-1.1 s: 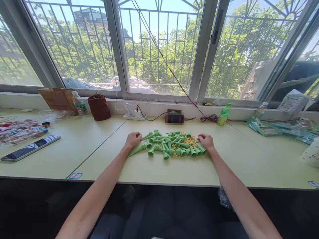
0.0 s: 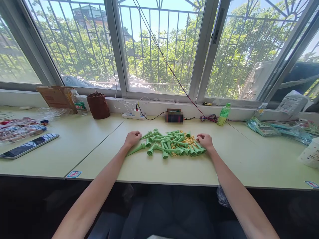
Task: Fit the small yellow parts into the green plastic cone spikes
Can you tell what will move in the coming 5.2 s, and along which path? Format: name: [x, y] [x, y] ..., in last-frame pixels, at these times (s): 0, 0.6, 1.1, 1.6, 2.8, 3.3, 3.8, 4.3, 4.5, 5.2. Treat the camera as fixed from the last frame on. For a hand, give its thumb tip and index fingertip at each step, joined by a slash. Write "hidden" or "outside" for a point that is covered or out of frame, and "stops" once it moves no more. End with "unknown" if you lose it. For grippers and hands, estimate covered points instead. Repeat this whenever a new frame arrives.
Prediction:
green plastic cone spike: hidden hidden hidden hidden [181, 142] [174, 130] [169, 130] stops
left hand: [141, 134]/[142, 136] [141, 135]/[142, 136] [141, 135]/[142, 136] [141, 135]/[141, 136] [140, 134]/[141, 136] [168, 130]/[168, 132] [173, 130]/[170, 135] stops
right hand: [199, 137]/[196, 137] [199, 137]/[196, 137] [200, 134]/[197, 134] [189, 136]/[188, 135] [182, 143]/[182, 143] [178, 133]/[177, 131] [179, 136]/[178, 138] [178, 144]/[176, 144] [178, 145]/[177, 145] [181, 140]/[181, 142]

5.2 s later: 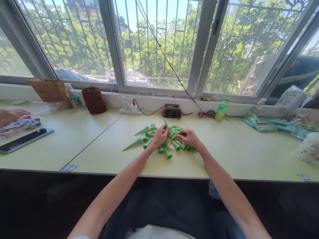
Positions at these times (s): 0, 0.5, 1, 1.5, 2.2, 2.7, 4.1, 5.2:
green plastic cone spike: [167, 127] [168, 128] [169, 127] [169, 128] [169, 128] [172, 131] [174, 132] [176, 134]
left hand: [170, 128]/[167, 132] [171, 129]/[168, 133] [172, 129]/[169, 134] [172, 130]/[169, 134] [173, 130]/[171, 132] [176, 133]/[174, 135] [176, 134]/[172, 138] [176, 136]/[175, 138]
right hand: [178, 135]/[178, 137] [182, 138]/[181, 138] [182, 142]/[182, 142] [182, 142]/[181, 142] [179, 133]/[178, 131] [180, 132]/[176, 131] [178, 135]/[178, 133] [178, 133]/[179, 138]

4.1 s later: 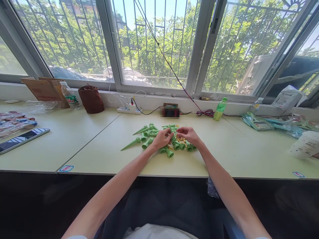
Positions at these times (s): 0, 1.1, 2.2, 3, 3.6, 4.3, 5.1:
left hand: [175, 133]/[170, 137] [175, 135]/[174, 137] [175, 133]/[175, 135] [174, 131]/[174, 130] stops
right hand: [177, 135]/[177, 132] [177, 133]/[178, 137] [177, 132]/[181, 138] [178, 129]/[180, 135] [178, 129]/[182, 137] [179, 128]/[180, 134] [182, 126]/[182, 133]

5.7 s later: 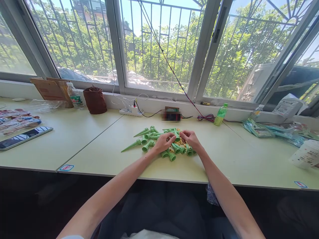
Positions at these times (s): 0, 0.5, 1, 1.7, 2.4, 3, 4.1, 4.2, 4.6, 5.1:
left hand: [176, 136]/[176, 138] [177, 139]/[177, 135] [178, 139]/[175, 139] [176, 141]/[176, 137] [176, 136]/[176, 133] [177, 139]/[176, 133] [176, 138]/[177, 133] [176, 138]/[177, 133] [174, 135]/[176, 132] [177, 137]/[175, 137]

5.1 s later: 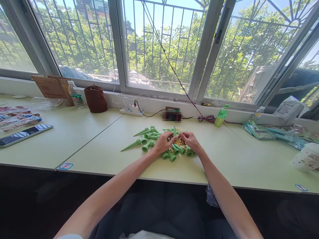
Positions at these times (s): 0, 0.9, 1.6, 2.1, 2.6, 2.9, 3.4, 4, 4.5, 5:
left hand: [177, 137]/[176, 137] [173, 132]/[172, 140] [177, 139]/[175, 137] [172, 132]/[174, 139] [172, 131]/[170, 142] [174, 133]/[174, 140] [178, 139]/[177, 140] [174, 135]/[176, 132] [176, 135]/[173, 141] [176, 133]/[170, 140]

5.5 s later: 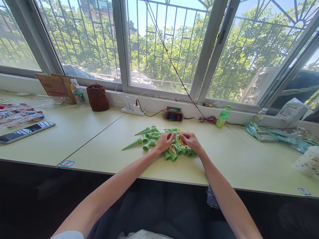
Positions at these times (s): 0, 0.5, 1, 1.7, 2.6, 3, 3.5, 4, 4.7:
left hand: [177, 133]/[169, 140] [178, 137]/[177, 134] [179, 138]/[179, 133] [175, 132]/[177, 144] [180, 140]/[176, 143] [178, 140]/[181, 137] [176, 135]/[176, 134] [179, 137]/[177, 134] [179, 140]/[179, 130]
right hand: [180, 135]/[181, 141] [180, 134]/[183, 143] [180, 133]/[183, 142] [183, 132]/[186, 140] [180, 134]/[180, 137] [180, 135]/[181, 136] [182, 132]/[183, 133] [181, 135]/[181, 136] [182, 134]/[182, 136]

